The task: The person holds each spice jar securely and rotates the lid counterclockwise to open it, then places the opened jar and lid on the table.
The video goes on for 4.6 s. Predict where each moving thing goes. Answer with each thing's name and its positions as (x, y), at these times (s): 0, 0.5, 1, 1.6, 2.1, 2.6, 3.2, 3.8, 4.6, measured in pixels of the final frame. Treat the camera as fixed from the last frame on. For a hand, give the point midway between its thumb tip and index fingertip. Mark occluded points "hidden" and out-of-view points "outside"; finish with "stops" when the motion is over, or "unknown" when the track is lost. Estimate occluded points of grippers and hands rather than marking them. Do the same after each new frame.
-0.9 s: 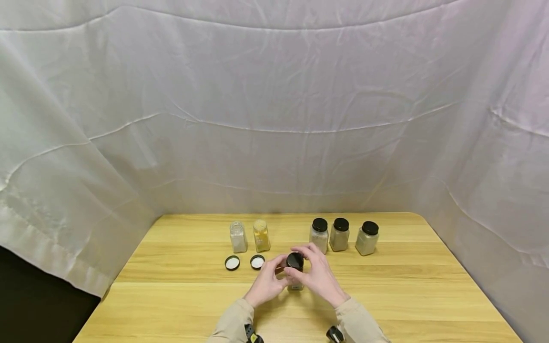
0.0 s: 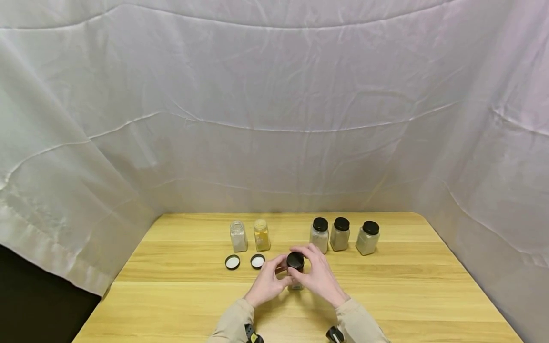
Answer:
glass jar of reddish-brown spice: (295, 278) (295, 276) (295, 274) (295, 273) (293, 268) (287, 249) (287, 236) stops
black lid of reddish-brown spice jar: (295, 260) (297, 257) (303, 254) (309, 251) (312, 252) (308, 259) (301, 266) (293, 264) (287, 262)
left hand: (299, 268) (301, 268) (300, 267) (300, 267) (296, 262) (289, 241) (286, 230) (279, 234) (275, 248)
right hand: (292, 259) (293, 256) (301, 251) (306, 247) (309, 250) (306, 258) (300, 265) (292, 264) (303, 240)

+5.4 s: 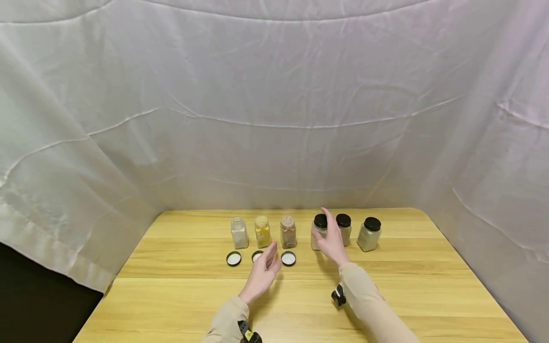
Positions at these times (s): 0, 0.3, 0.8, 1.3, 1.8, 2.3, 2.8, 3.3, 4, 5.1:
glass jar of white spice: (319, 237) (320, 242) (320, 260) (315, 271) (304, 276) (296, 277) stops
black lid of white spice jar: (321, 220) (322, 226) (322, 243) (316, 253) (305, 257) (295, 257) stops
left hand: (280, 250) (282, 253) (282, 255) (286, 254) (291, 251) (300, 253) (303, 257) (304, 255) (298, 255) (299, 255)
right hand: (318, 218) (317, 225) (319, 246) (314, 260) (305, 266) (295, 267) stops

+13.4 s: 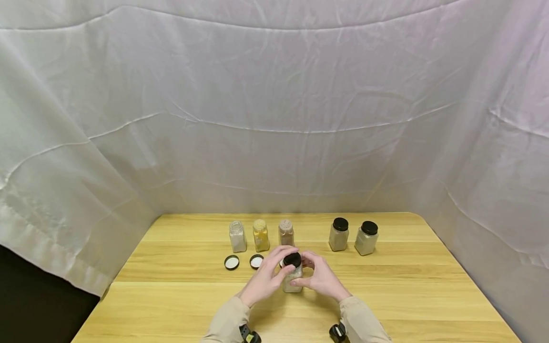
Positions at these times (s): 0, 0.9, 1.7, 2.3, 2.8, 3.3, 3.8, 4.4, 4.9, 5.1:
glass jar of white spice: (293, 279) (293, 279) (293, 279) (293, 280) (294, 280) (298, 277) (307, 273) (313, 262) (314, 248) (312, 244)
black lid of white spice jar: (293, 259) (292, 259) (292, 260) (292, 260) (289, 258) (285, 260) (285, 264) (293, 272) (298, 272) (300, 273)
left hand: (299, 258) (297, 257) (299, 258) (301, 259) (299, 257) (293, 260) (295, 265) (300, 272) (306, 273) (308, 274)
right hand: (292, 271) (292, 272) (292, 271) (292, 273) (292, 272) (298, 271) (307, 267) (315, 254) (317, 240) (316, 236)

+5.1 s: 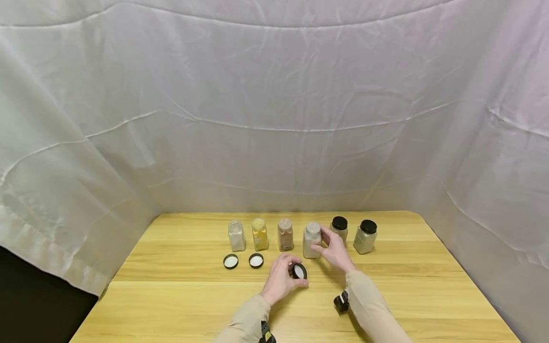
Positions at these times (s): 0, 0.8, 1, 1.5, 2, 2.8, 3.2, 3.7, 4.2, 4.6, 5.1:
black lid of white spice jar: (299, 272) (307, 266) stops
black-lidded jar of gray-brown spice: (339, 231) (339, 231) (339, 231) (339, 231) (337, 232) (337, 240) (338, 247) (337, 260) (319, 272) (302, 272) (295, 271)
left hand: (307, 272) (311, 264) (312, 261) (312, 260) (309, 262) (301, 266) (300, 266) (299, 265) (300, 260) stops
right hand: (315, 235) (323, 230) (330, 227) (345, 222) (342, 222) (343, 231) (343, 238) (339, 254) (321, 267) (304, 268) (297, 267)

